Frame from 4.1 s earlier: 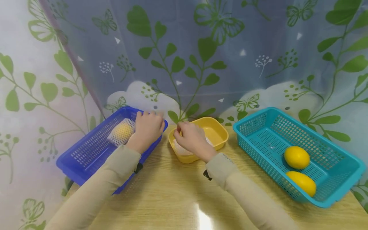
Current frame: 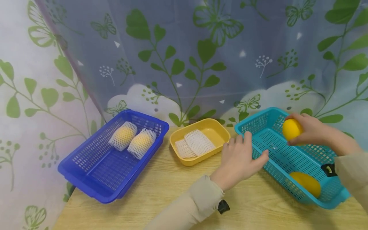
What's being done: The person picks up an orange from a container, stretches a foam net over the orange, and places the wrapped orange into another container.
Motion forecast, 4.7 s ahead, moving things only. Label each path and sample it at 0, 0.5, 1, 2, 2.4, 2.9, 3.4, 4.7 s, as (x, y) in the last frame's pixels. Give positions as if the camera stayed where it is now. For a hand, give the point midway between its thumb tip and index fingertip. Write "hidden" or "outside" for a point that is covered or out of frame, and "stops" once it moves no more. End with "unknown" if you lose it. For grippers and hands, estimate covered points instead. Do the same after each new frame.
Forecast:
yellow-orange citrus fruit: (293, 130) (281, 136) (268, 150) (233, 171) (218, 178) (211, 188) (209, 193) (209, 194)
left hand: (254, 146) (233, 156) (216, 170) (207, 185) (209, 185) (210, 185) (213, 187) (212, 188)
right hand: (281, 131) (269, 136) (257, 149) (224, 168) (212, 173) (206, 184) (206, 188) (213, 178)

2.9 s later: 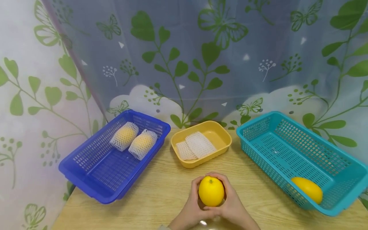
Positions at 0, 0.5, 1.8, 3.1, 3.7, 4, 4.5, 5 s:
yellow-orange citrus fruit: (212, 191) (209, 196) stops
white foam net sleeve: (201, 145) (201, 145) (201, 145) (199, 144) (198, 144) (198, 143) (200, 139) (204, 133)
right hand: (206, 186) (206, 191) (214, 181) (204, 139) (207, 143) (208, 143) (210, 139) (213, 135)

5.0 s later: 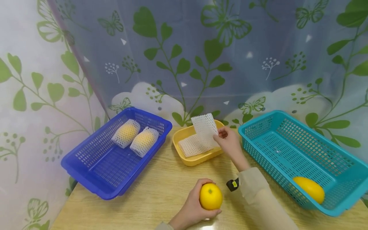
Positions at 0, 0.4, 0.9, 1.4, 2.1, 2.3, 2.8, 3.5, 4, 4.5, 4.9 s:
yellow-orange citrus fruit: (211, 197) (211, 197) (212, 197) (210, 198) (215, 206) (215, 202) stops
white foam net sleeve: (205, 131) (209, 131) (213, 142) (211, 153) (209, 168) (208, 171) (210, 181) (214, 202) (212, 202) (211, 192) (213, 195)
left hand: (215, 191) (216, 192) (216, 192) (216, 191) (207, 180) (203, 177) (200, 170) (205, 180) (206, 180) (198, 176) (199, 180)
right hand: (214, 134) (217, 136) (220, 148) (219, 159) (218, 174) (216, 178) (209, 185) (210, 179) (215, 180) (217, 178) (217, 177)

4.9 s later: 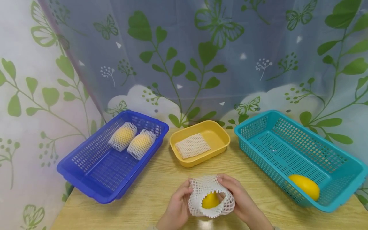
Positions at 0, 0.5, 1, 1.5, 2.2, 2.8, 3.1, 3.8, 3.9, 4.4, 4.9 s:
yellow-orange citrus fruit: (209, 200) (209, 200) (209, 200) (209, 200) (209, 200) (209, 200) (206, 193) (206, 192) (205, 192) (199, 192) (197, 188)
white foam net sleeve: (210, 195) (210, 196) (209, 198) (209, 198) (207, 198) (207, 199) (207, 198) (207, 199) (207, 199) (202, 200) (199, 195)
left hand: (196, 180) (193, 182) (194, 186) (196, 183) (193, 185) (194, 181) (207, 191) (208, 194) (208, 194) (204, 192) (199, 184)
right hand: (214, 177) (215, 179) (213, 181) (215, 182) (214, 180) (215, 180) (214, 181) (216, 184) (216, 184) (208, 182) (208, 183)

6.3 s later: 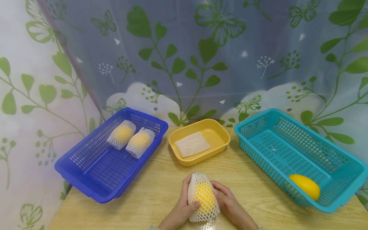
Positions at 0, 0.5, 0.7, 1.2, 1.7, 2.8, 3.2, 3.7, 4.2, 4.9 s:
yellow-orange citrus fruit: (203, 196) (205, 190) (205, 187) (205, 185) (204, 186) (196, 186) (189, 181) (170, 176) (126, 166) (96, 151)
white foam net sleeve: (203, 197) (205, 190) (205, 188) (205, 185) (204, 186) (196, 187) (190, 182) (171, 177) (126, 166) (97, 152)
left hand: (197, 181) (193, 182) (194, 182) (194, 180) (197, 181) (196, 180) (189, 174) (172, 167) (132, 158) (108, 146)
right hand: (207, 183) (213, 179) (215, 179) (215, 179) (212, 181) (212, 183) (212, 176) (192, 165) (165, 158) (140, 161)

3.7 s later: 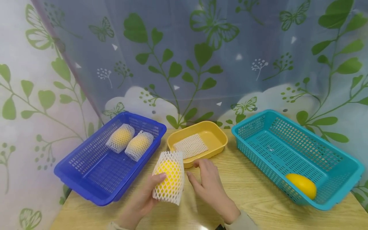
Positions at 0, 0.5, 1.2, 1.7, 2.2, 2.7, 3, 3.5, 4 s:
yellow-orange citrus fruit: (168, 177) (124, 168) (95, 154) (97, 153) (100, 161) (102, 160) (101, 161) (100, 163) hidden
white foam net sleeve: (169, 178) (125, 168) (96, 155) (98, 154) (101, 162) (102, 162) (101, 162) (100, 163) (94, 175)
left hand: (170, 169) (130, 160) (107, 149) (106, 153) (106, 159) (108, 158) (105, 157) (101, 150) (129, 147)
right hand: (190, 166) (163, 160) (139, 163) (137, 163) (138, 164) (137, 164) (138, 164) (143, 163) (156, 157)

